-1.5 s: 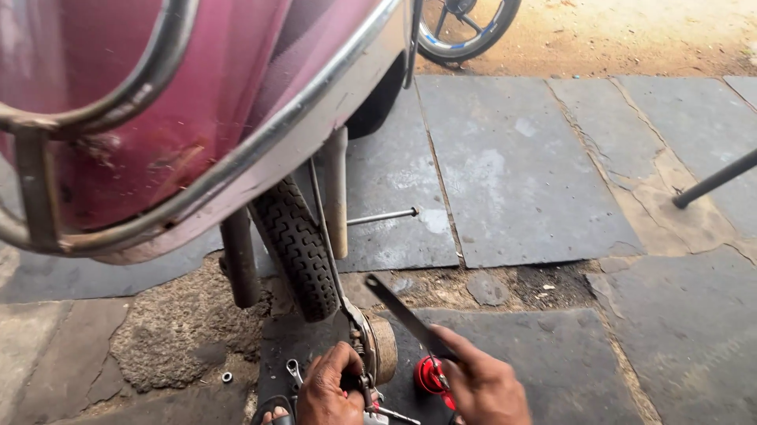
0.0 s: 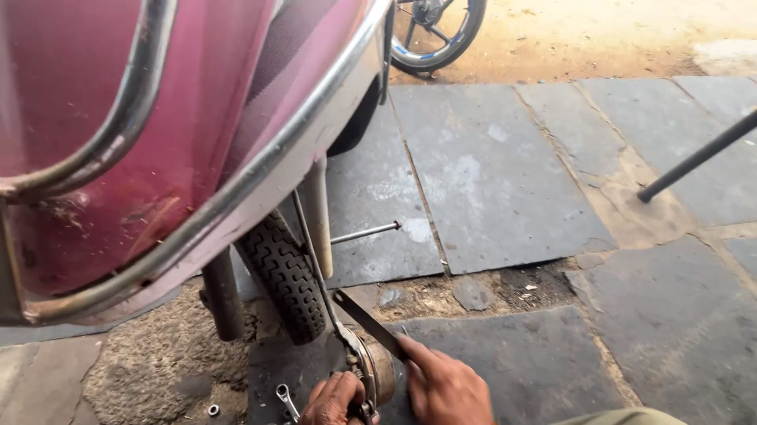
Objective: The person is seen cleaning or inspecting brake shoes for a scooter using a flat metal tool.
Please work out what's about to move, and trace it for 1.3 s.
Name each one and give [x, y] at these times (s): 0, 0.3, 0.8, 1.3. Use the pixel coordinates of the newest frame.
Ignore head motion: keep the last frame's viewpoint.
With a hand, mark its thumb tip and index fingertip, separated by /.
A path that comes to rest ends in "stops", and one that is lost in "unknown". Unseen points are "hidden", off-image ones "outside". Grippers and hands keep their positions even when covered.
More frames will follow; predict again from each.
flat metal hacksaw blade: [376, 331] [375, 322] [386, 345] [399, 356]
right hand: [413, 370]/[406, 333] [418, 372]/[408, 336] [425, 387]/[418, 350] [434, 403]/[429, 364]

